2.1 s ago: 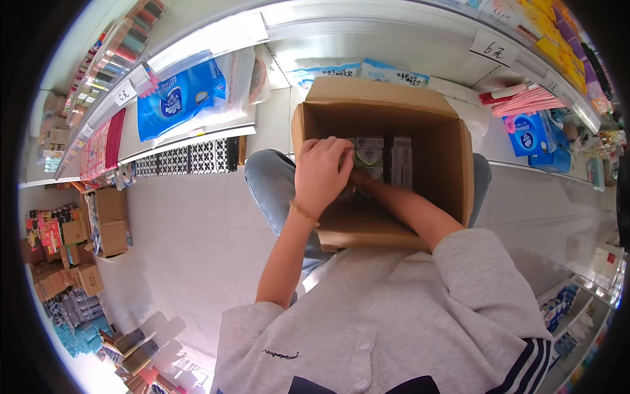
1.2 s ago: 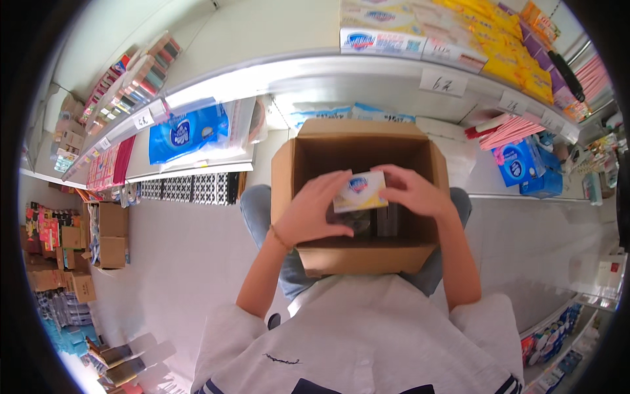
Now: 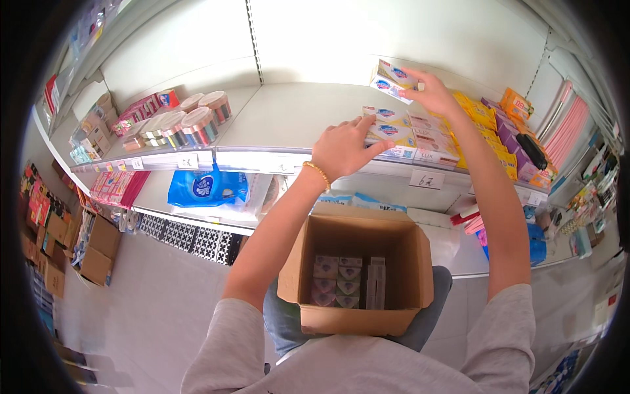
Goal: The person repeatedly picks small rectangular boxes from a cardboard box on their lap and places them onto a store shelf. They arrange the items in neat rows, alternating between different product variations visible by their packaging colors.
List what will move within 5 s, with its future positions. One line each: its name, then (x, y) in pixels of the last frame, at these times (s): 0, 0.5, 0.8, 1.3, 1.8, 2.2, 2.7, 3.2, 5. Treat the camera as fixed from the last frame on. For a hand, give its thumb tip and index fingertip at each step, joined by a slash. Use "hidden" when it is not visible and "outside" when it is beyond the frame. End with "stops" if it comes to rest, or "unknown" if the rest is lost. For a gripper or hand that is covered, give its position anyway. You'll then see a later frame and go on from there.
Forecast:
yellow and white soap box: (394, 81) (382, 101) stops
left hand: (392, 144)/(370, 120) (392, 146)/(367, 121) (392, 146)/(366, 120) (371, 178)/(380, 164) (347, 271)/(347, 265) (328, 286)/(328, 278) (319, 293)/(326, 276) (325, 291)/(327, 279) (391, 141)/(376, 115)
right hand: (398, 93)/(399, 69) (389, 109)/(383, 96) (389, 107)/(382, 102) (410, 230)/(399, 221) (370, 303)/(365, 296) (368, 305)/(363, 297) (365, 308)/(361, 299) (363, 312)/(360, 301) (389, 97)/(382, 82)

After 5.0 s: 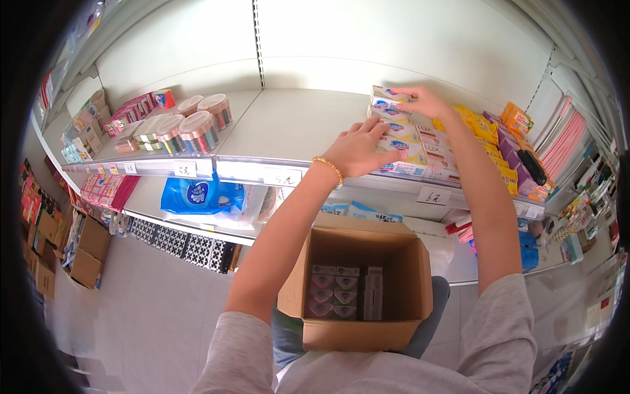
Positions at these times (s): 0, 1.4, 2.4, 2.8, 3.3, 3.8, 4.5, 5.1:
pink and white soap box: hidden hidden (318, 306) (359, 296) (347, 251) (339, 130) (342, 145) (342, 145)
left hand: (401, 155)/(384, 127) (365, 290)/(366, 284) (325, 308)/(326, 303) (360, 299)/(366, 288) (348, 246)/(359, 195) (340, 154)/(318, 111) (335, 149)/(319, 118) (333, 264)/(336, 261)
right hand: (395, 107)/(388, 91) (374, 312)/(367, 310) (366, 325)/(361, 315) (375, 304)/(382, 274) (372, 264)/(362, 241) (353, 152)/(355, 117) (382, 226)/(375, 219) (339, 276)/(338, 274)

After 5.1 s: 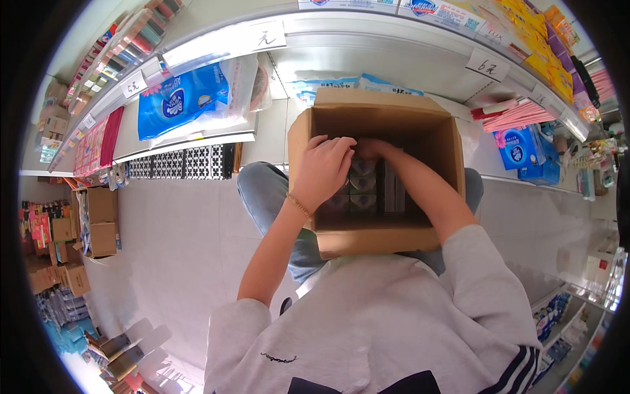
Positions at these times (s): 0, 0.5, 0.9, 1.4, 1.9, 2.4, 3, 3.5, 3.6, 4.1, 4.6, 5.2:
pink and white soap box: hidden hidden hidden hidden hidden hidden hidden (370, 179) (383, 178) outside outside outside
left hand: (350, 152)/(352, 147) (349, 157)/(352, 154) (348, 157)/(353, 155) (348, 158)/(351, 154) (349, 156)/(352, 153) (348, 155)/(350, 152) (349, 156)/(350, 152) (367, 186)/(367, 143) (373, 200)/(377, 146) (386, 44)/outside (363, 8)/outside (353, 2)/outside
right hand: (356, 162)/(353, 160) (331, 188)/(329, 179) (332, 193)/(330, 181) (330, 197)/(331, 180) (327, 194)/(326, 178) (328, 192)/(330, 182) (329, 187)/(328, 176) (383, 180)/(371, 165) (402, 180)/(384, 157) (422, 20)/outside outside outside

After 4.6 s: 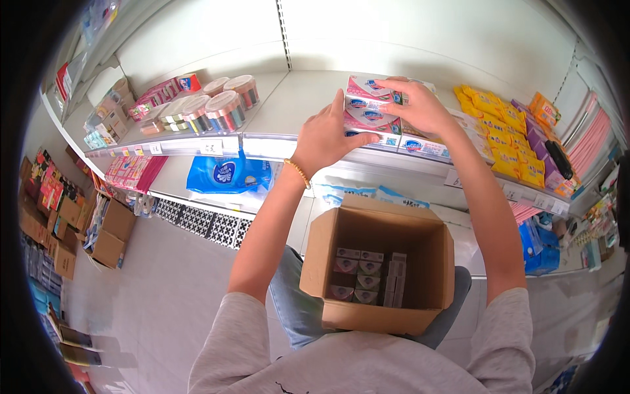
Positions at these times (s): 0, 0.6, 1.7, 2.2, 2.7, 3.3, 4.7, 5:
pink and white soap box: (373, 94) (381, 105) stops
pink and white soap box: (341, 293) (341, 293) hidden hidden (362, 286) (382, 286) (377, 87) (371, 93)
left hand: (378, 141)/(340, 90) (373, 136)/(349, 98) (351, 264)/(357, 262) (352, 264)/(357, 263) (361, 267)/(360, 253) (371, 297)/(390, 262) (405, 130)/(383, 112) (403, 129)/(381, 110)
right hand: (382, 107)/(375, 81) (386, 96)/(382, 79) (334, 286)/(332, 282) (328, 288)/(326, 282) (352, 281)/(348, 277) (394, 290)/(393, 272) (384, 94)/(375, 82) (382, 93)/(374, 86)

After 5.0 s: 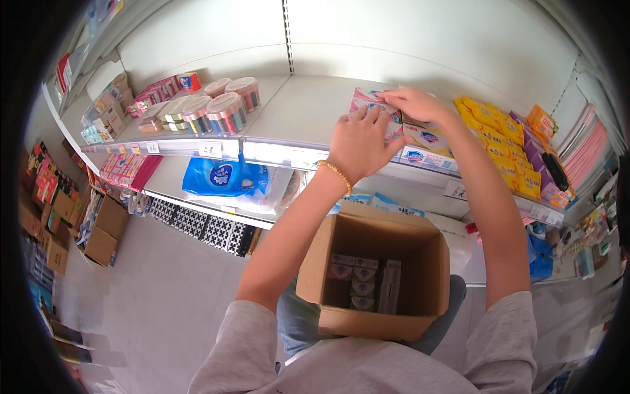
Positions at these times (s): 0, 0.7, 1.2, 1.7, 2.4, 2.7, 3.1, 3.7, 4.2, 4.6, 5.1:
pink and white soap box: (341, 272) (338, 272) (337, 273) (336, 277) (336, 286) (366, 283) (385, 278) (419, 88) (382, 79) (377, 88) hidden
left hand: (405, 138)/(384, 119) (389, 256)/(387, 253) (344, 279)/(343, 275) (343, 282)/(340, 277) (341, 296)/(340, 291) (367, 282)/(366, 275) (381, 280)/(398, 240) (392, 110)/(377, 86) (397, 126)/(381, 107) (392, 128)/(381, 108) (384, 107)/(381, 86)
right hand: (385, 101)/(377, 94) (394, 290)/(386, 284) (380, 311)/(370, 302) (377, 314)/(368, 303) (375, 316)/(368, 307) (385, 302)/(386, 284) (389, 296)/(393, 266) (426, 118)/(430, 71) (384, 89)/(382, 68) (380, 90)/(379, 84) (436, 159)/(418, 144)

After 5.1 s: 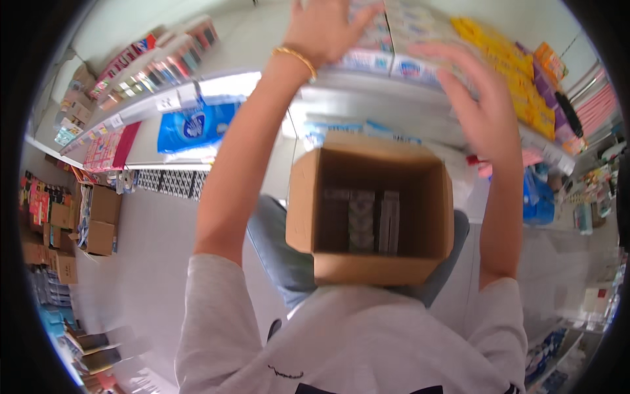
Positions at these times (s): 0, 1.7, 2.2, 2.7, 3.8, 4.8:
green and white soap box: (361, 241) (357, 243) (356, 240) (386, 222) (291, 21) (277, 48)
left hand: (368, 18)/outside (360, 247)/(363, 245) (356, 245)/(358, 243) (373, 224)/(386, 211) (278, 68)/(238, 22) (278, 71)/(245, 38)
right hand: (440, 75)/(416, 55) (386, 254)/(379, 246) (385, 252)/(380, 242) (390, 235)/(400, 207) (311, 64)/(294, 2) (363, 31)/(349, 19)

